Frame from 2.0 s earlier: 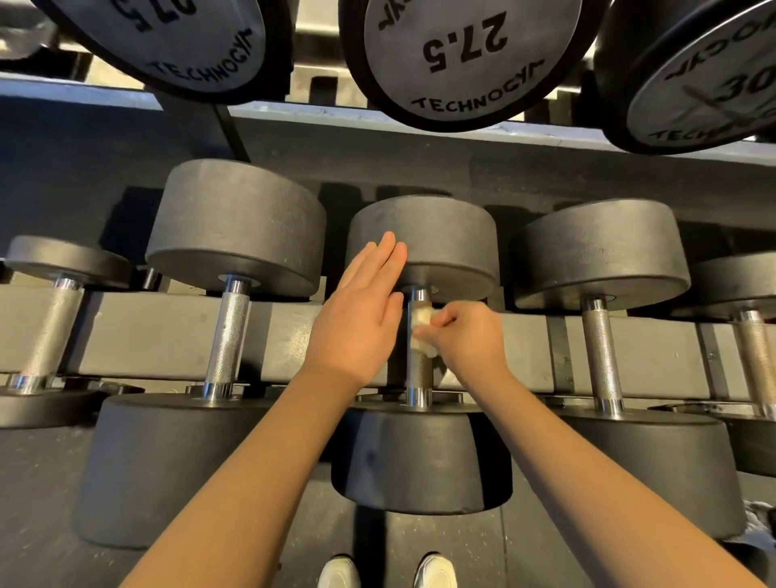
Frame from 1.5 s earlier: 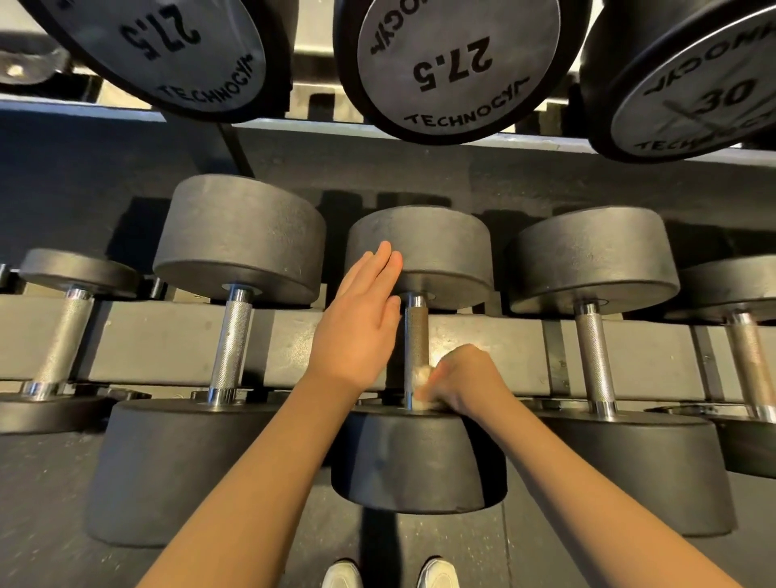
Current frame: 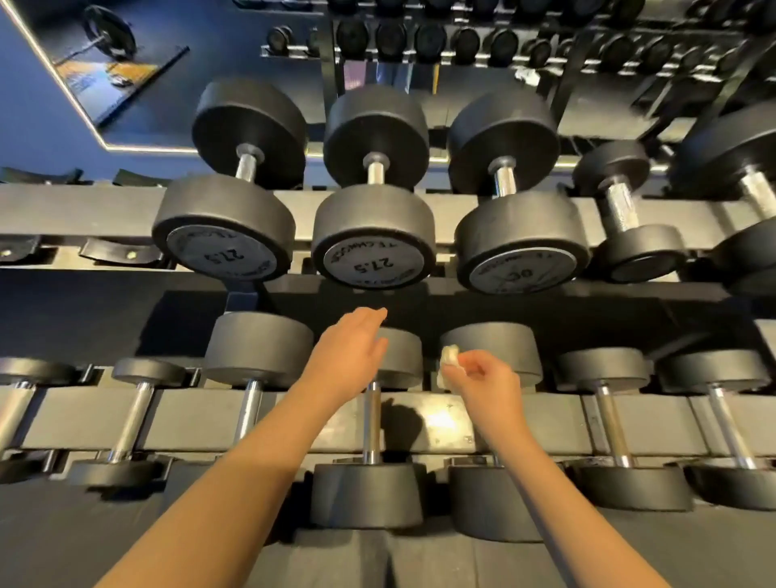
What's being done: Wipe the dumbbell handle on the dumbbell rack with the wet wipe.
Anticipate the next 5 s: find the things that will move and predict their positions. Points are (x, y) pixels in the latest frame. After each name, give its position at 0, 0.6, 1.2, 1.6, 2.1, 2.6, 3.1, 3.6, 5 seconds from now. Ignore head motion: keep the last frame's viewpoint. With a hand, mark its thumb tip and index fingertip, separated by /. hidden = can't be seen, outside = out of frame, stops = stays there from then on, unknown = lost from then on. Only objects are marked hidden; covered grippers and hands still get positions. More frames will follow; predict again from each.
crumpled white wet wipe: (450, 356) (509, 176) (511, 199) (509, 196) (511, 189) (511, 175) (510, 172) (514, 213) (511, 203)
left hand: (386, 336)/(386, 302) (424, 183)/(417, 173) (439, 193)/(420, 189) (438, 177)/(420, 176) (439, 178)/(419, 184) (438, 186)/(425, 191) (441, 189)/(425, 193) (440, 187)/(425, 193) (441, 182)/(427, 188)
right hand: (444, 364)/(451, 365) (510, 167)/(514, 175) (511, 200)/(519, 200) (510, 201)/(515, 200) (515, 193)/(517, 196) (516, 169)/(514, 179) (514, 168)/(513, 174) (515, 216)/(518, 214) (516, 203)/(516, 205)

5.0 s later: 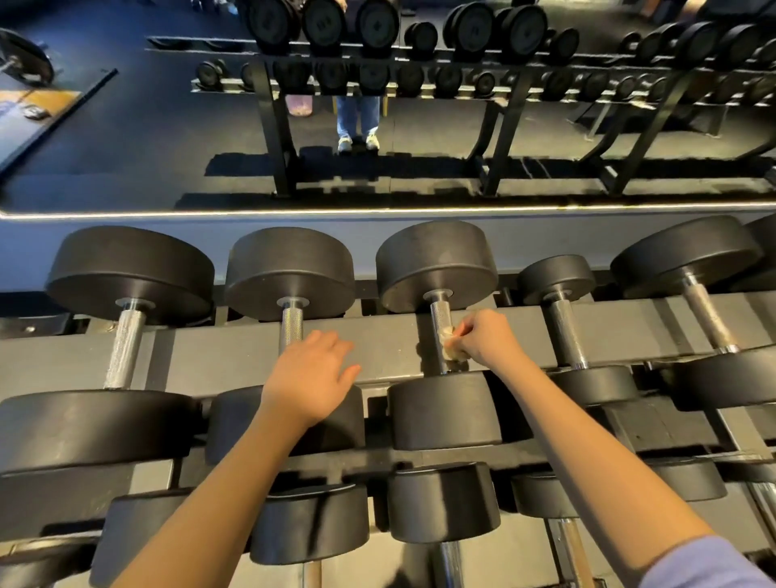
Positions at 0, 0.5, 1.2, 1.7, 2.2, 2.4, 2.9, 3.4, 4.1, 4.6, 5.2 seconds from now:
crumpled white wet wipe: (450, 343) (447, 329) (442, 338) (436, 335) (441, 326) (440, 324) (441, 358) (448, 359) (448, 335) (458, 330) (452, 339)
left hand: (361, 358)/(351, 342) (447, 326)/(451, 315) (433, 328)/(435, 322) (436, 337)/(436, 319) (440, 324)/(439, 316) (439, 319)/(440, 311) (443, 345)/(443, 343) (450, 352)/(450, 347) (445, 331)/(447, 333) (458, 322)/(459, 314) (423, 274)/(425, 246)
right hand: (454, 343)/(455, 345) (448, 331)/(446, 328) (479, 328)/(480, 330) (479, 331)/(470, 348) (476, 330)/(470, 338) (464, 339)/(469, 336) (497, 355)/(481, 344) (497, 353)/(482, 345) (495, 352)/(480, 349) (458, 335)/(459, 324) (452, 336)/(454, 338)

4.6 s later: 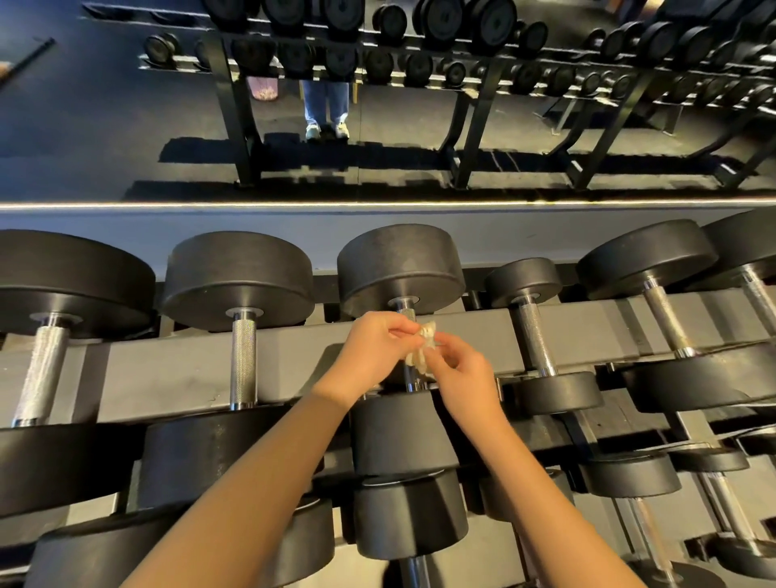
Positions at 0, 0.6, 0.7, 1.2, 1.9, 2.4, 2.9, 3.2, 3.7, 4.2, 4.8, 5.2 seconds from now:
crumpled white wet wipe: (422, 343) (417, 350) (412, 336) (411, 341) (417, 370) (379, 340) (262, 378) (252, 385) (247, 382) (251, 372) (243, 366) (247, 339)
left hand: (422, 335)/(423, 326) (385, 284)/(388, 253) (385, 285)/(389, 253) (383, 285)/(386, 253) (386, 291)/(386, 254) (259, 359)/(254, 338) (178, 363)/(195, 368) (179, 362)/(192, 372) (177, 361)/(198, 358) (172, 364)/(195, 371) (178, 362)/(201, 362) (178, 363)/(203, 371)
right hand: (423, 350)/(423, 335) (417, 347)/(420, 349) (416, 333)/(418, 339) (420, 338)/(419, 346) (423, 373)/(424, 369) (382, 338)/(388, 339) (259, 381)/(268, 367) (251, 384)/(257, 379) (252, 376)/(250, 375) (263, 363)/(259, 374) (236, 373)/(245, 365) (255, 343)/(247, 346)

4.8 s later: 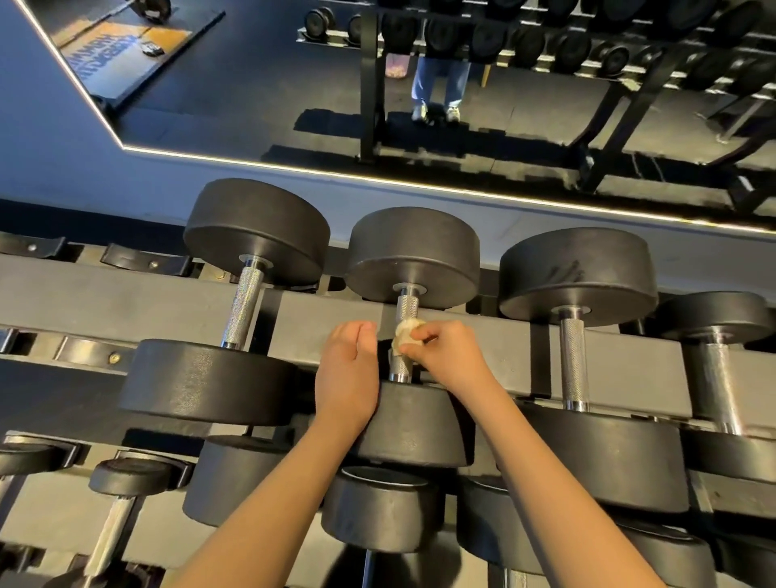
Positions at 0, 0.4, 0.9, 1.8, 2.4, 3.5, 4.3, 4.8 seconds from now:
crumpled white wet wipe: (406, 339) (413, 314) (413, 316) (412, 307) (415, 304) (410, 315) (408, 338) (408, 316)
left hand: (366, 324)/(382, 329) (366, 325)/(381, 337) (391, 332)/(388, 321) (358, 332)/(370, 332) (363, 332)/(376, 330) (361, 338)/(371, 332) stops
right hand: (401, 345)/(406, 339) (417, 320)/(414, 322) (421, 324)/(418, 327) (422, 312)/(411, 316) (419, 306)/(414, 304) (415, 318)/(410, 314) (415, 340)/(408, 336) (413, 318)/(413, 313)

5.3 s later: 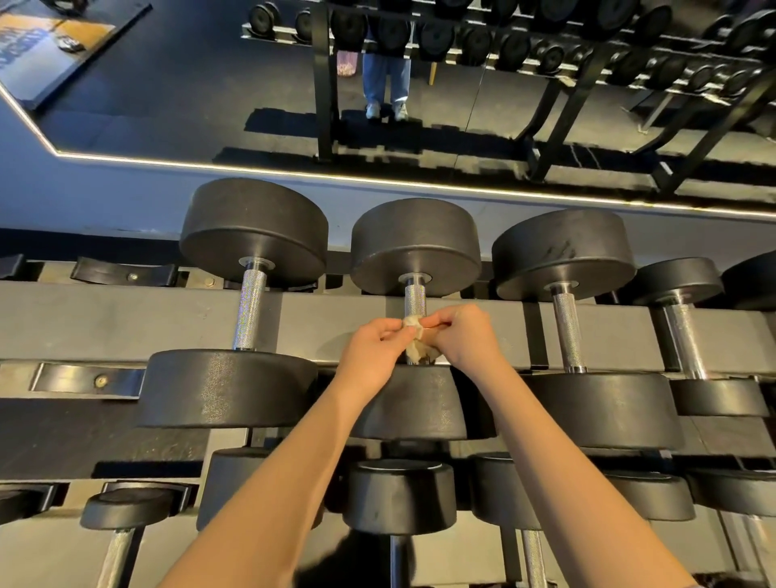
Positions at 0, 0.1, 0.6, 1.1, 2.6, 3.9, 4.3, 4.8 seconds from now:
crumpled white wet wipe: (417, 338) (416, 336) (407, 303) (406, 300) (405, 313) (402, 347) (421, 320) (424, 330)
left hand: (413, 326)/(412, 323) (415, 322)/(413, 320) (405, 296)/(404, 293) (407, 294)/(409, 290) (405, 300)/(409, 308) (405, 348)/(403, 346) (424, 310)/(427, 307) (395, 255)/(395, 226)
right hand: (417, 332)/(418, 326) (414, 331)/(417, 324) (442, 333)/(446, 326) (448, 335)/(436, 342) (449, 339)/(439, 339) (452, 339)/(436, 348) (427, 318)/(428, 308) (431, 325)/(430, 323)

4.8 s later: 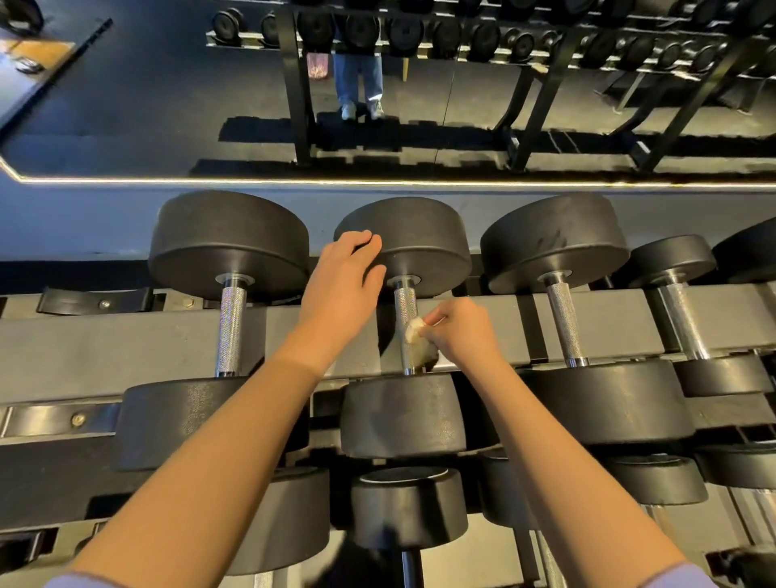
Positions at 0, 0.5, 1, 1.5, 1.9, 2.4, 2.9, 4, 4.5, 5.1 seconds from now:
crumpled white wet wipe: (417, 335) (406, 312) (409, 334) (397, 335) (272, 344) (244, 353) (246, 337) (240, 347) (239, 321) (233, 310)
left hand: (379, 260)/(377, 229) (373, 261)/(375, 226) (370, 259)/(374, 225) (295, 317)/(296, 289) (165, 341)/(172, 326) (162, 339)/(173, 326) (161, 336)/(172, 325) (160, 335)/(172, 332) (165, 339)/(187, 338) (161, 339)/(182, 335)
right hand: (423, 329)/(422, 326) (418, 304)/(414, 310) (423, 320)/(414, 323) (410, 319)/(401, 325) (284, 328)/(280, 332) (249, 363)/(250, 355) (248, 339)/(250, 333) (241, 348)/(247, 343) (239, 330)/(238, 320) (234, 314)/(242, 316)

